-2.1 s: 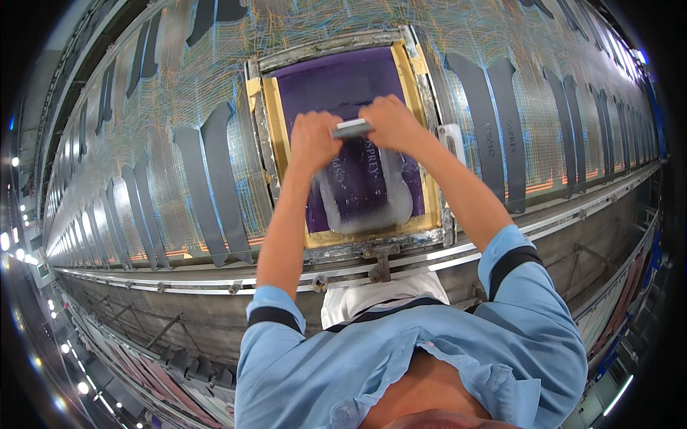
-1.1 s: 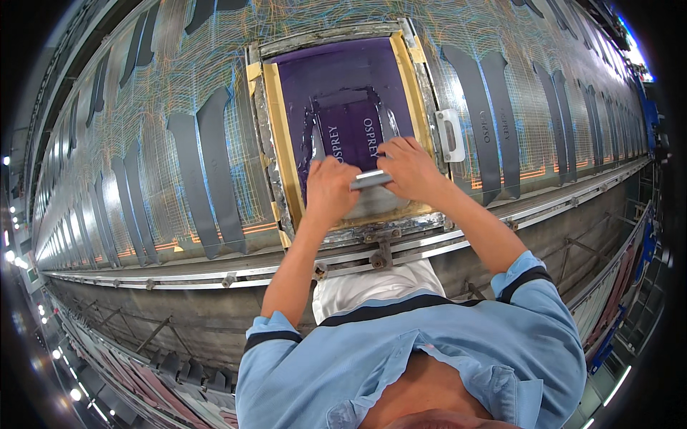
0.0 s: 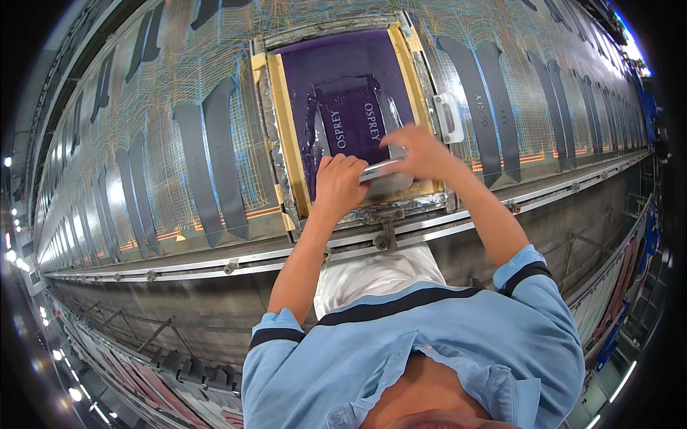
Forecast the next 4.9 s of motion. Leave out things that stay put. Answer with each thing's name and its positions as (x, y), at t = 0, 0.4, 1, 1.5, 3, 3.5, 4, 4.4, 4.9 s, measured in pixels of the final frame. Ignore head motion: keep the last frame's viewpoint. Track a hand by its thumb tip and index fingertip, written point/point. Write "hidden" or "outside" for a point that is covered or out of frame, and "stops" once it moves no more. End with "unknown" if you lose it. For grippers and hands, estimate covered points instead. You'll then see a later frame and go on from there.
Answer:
metal-handled squeegee: (375, 172) (371, 206) (358, 146) (354, 185) (343, 84) (364, 159) (340, 69) (366, 165) (366, 209)
purple printing screen with metal frame: (348, 119) (348, 118) (349, 108) (334, 110) (342, 109) (342, 109) (342, 109) (342, 109) (342, 116)
left hand: (361, 181)/(365, 171) (356, 210)/(366, 197) (340, 162)/(349, 152) (338, 196)/(345, 182) (334, 96)/(327, 90) (352, 163)/(348, 156) (333, 79)/(324, 71) (349, 173)/(351, 162) (349, 217)/(357, 200)
right hand: (385, 165)/(386, 139) (440, 89)/(442, 96) (446, 80)/(448, 86) (438, 80)/(441, 90) (360, 90)/(364, 82) (380, 165)/(382, 153) (356, 78)/(359, 70) (372, 172)/(376, 151) (439, 80)/(444, 87)

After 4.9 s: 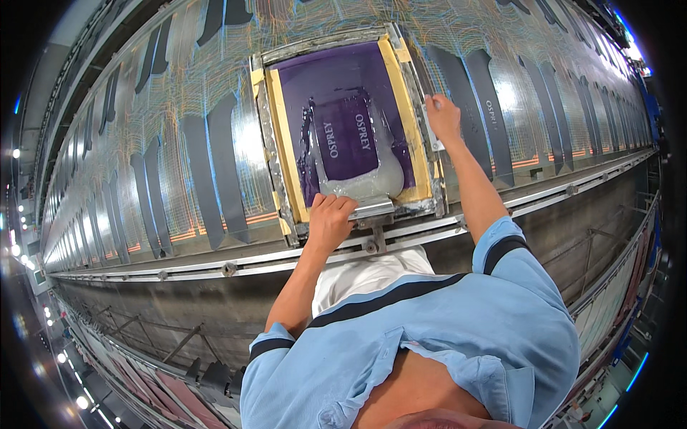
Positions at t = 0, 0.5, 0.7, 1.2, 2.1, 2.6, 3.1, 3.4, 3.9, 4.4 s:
metal-handled squeegee: (363, 210) (347, 134) (342, 204) (245, 213) (247, 184) (233, 123) (244, 180) (232, 125) (247, 203) (232, 123)
purple printing screen with metal frame: (343, 130) (339, 119) (319, 124) (240, 155) stops
left hand: (349, 217)/(355, 203) (332, 148)/(338, 135) (325, 214)/(333, 201) (238, 224)/(236, 213) (238, 187)/(236, 181) (229, 136)/(227, 127) (240, 188)/(234, 179) (229, 137)/(225, 128) (243, 208)/(237, 199) (230, 134)/(225, 125)
right hand: (426, 95)/(432, 100) (430, 90)/(437, 96) (408, 88)/(414, 94) (301, 118)/(310, 121) (261, 182)/(258, 173) (244, 132)/(248, 123) (252, 183)/(254, 173) (243, 132)/(247, 123) (260, 201)/(256, 190) (242, 131)/(246, 119)

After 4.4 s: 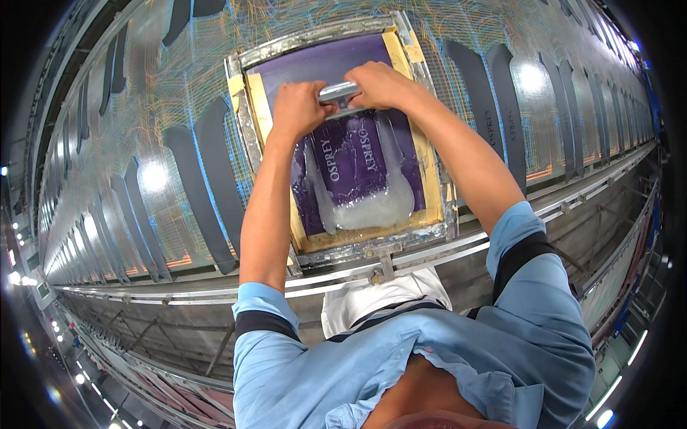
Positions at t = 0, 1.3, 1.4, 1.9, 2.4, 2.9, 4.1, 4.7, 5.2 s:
metal-handled squeegee: (338, 93) (337, 123) (337, 119) (294, 233) (240, 239) (206, 151) (243, 231) (221, 161) (214, 142)
purple printing screen with metal frame: (340, 132) (340, 127) (343, 127) (272, 146) (230, 166) (216, 173) stops
left hand: (336, 107)/(326, 95) (330, 143)/(333, 131) (327, 133)/(330, 119) (283, 248)/(286, 237) (235, 248)/(233, 239) (205, 162)/(202, 151) (239, 240)/(233, 227) (221, 176)/(216, 165) (212, 156)/(208, 145)
right hand: (354, 105)/(357, 90) (443, 103)/(447, 106) (443, 104)/(447, 107) (376, 114)/(381, 110) (302, 126)/(312, 124) (210, 161)/(219, 144) (257, 231)/(255, 224) (237, 165)/(238, 157) (230, 147)/(231, 136)

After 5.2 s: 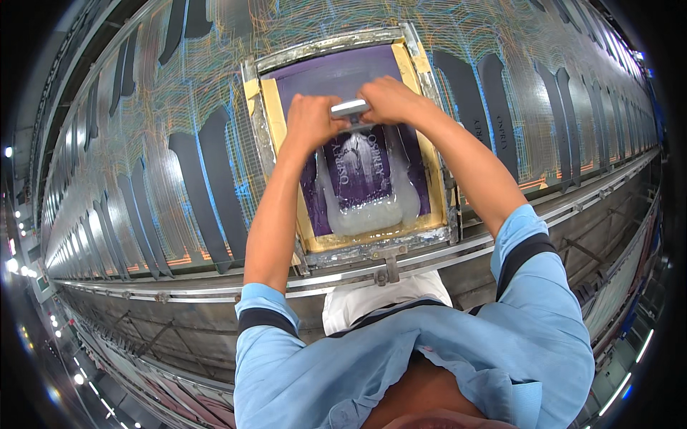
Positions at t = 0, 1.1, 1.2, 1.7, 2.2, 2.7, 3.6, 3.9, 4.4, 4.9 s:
metal-handled squeegee: (349, 109) (372, 240) (368, 214) (366, 194) (318, 238) (295, 231) (274, 138) (296, 204) (274, 133) (301, 227)
purple printing screen with metal frame: (348, 140) (352, 141) (348, 137) (351, 138) (305, 159) (293, 162) stops
left hand: (345, 124)/(341, 111) (362, 246)/(368, 233) (355, 227)/(362, 215) (351, 214)/(361, 201) (308, 250)/(310, 236) (286, 223)/(300, 221) (267, 150)/(262, 142) (281, 210)/(283, 204) (268, 148)/(263, 139) (290, 235)/(288, 229)
right hand: (367, 118)/(368, 108) (444, 108)/(451, 111) (446, 111)/(452, 115) (452, 107)/(460, 112) (389, 128)/(396, 127) (371, 129)/(380, 129) (284, 145)/(289, 131) (314, 199)/(309, 193) (291, 139)/(291, 127) (317, 228)/(314, 221)

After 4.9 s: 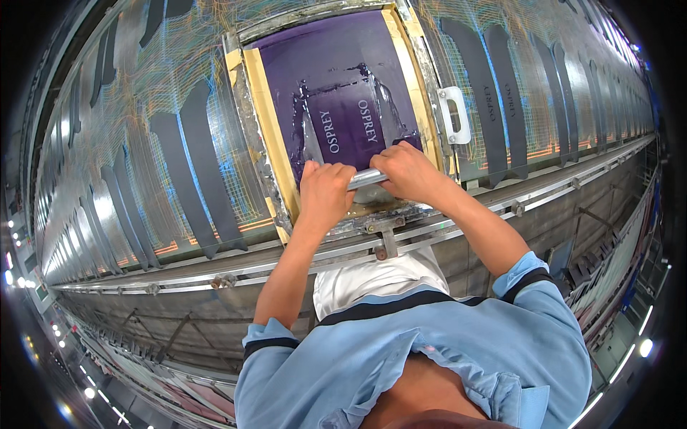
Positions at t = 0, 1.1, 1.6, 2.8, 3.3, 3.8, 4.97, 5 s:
metal-handled squeegee: (366, 178) (369, 177) (364, 214) (299, 181) (343, 177) (317, 82) (349, 193) (350, 194)
purple printing screen with metal frame: (338, 110) (338, 110) (332, 104) (318, 111) stops
left hand: (351, 188)/(350, 180) (353, 186)/(357, 170) (350, 225)/(357, 211) (305, 196)/(292, 198) (337, 183)/(329, 172) (308, 94)/(306, 85) (332, 192)/(335, 182) (337, 203)/(339, 193)
right hand: (383, 179)/(382, 170) (392, 130)/(403, 107) (443, 78)/(450, 87) (426, 72)/(432, 78) (421, 81)/(429, 84) (332, 89)/(337, 77) (365, 182)/(361, 173) (367, 193)/(364, 184)

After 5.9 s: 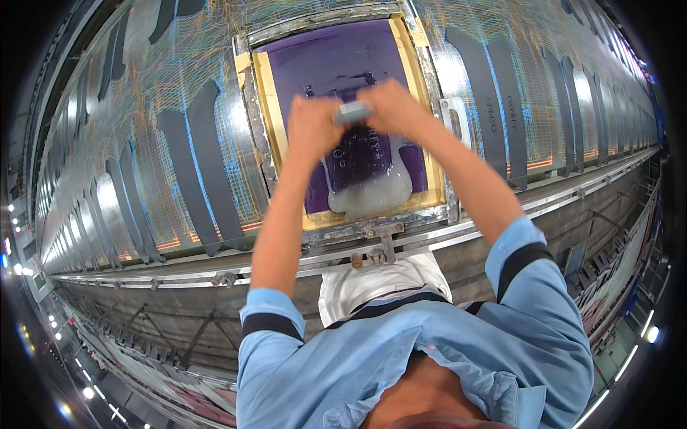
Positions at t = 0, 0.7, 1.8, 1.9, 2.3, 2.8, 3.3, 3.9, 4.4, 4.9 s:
metal-handled squeegee: (350, 113) (372, 212) (305, 208) (263, 215) (251, 209) (225, 119) (254, 200) (235, 137) (237, 145) (227, 114)
purple printing screen with metal frame: (345, 116) (346, 118) (276, 120) (240, 139) (234, 142) (225, 145) stops
left hand: (344, 122)/(341, 116) (358, 220)/(363, 207) (292, 218)/(296, 210) (255, 223)/(253, 214) (245, 217)/(241, 210) (222, 135)/(216, 128) (247, 207)/(243, 199) (230, 148)/(225, 141) (230, 155)/(224, 148) (224, 125)/(217, 117)
right hand: (368, 116)/(367, 109) (443, 83)/(445, 87) (386, 84)/(391, 90) (337, 97)/(345, 103) (326, 97)/(336, 99) (228, 128)/(237, 110) (267, 201)/(263, 193) (251, 142)/(249, 132) (249, 148)/(249, 139) (237, 118)/(239, 107)

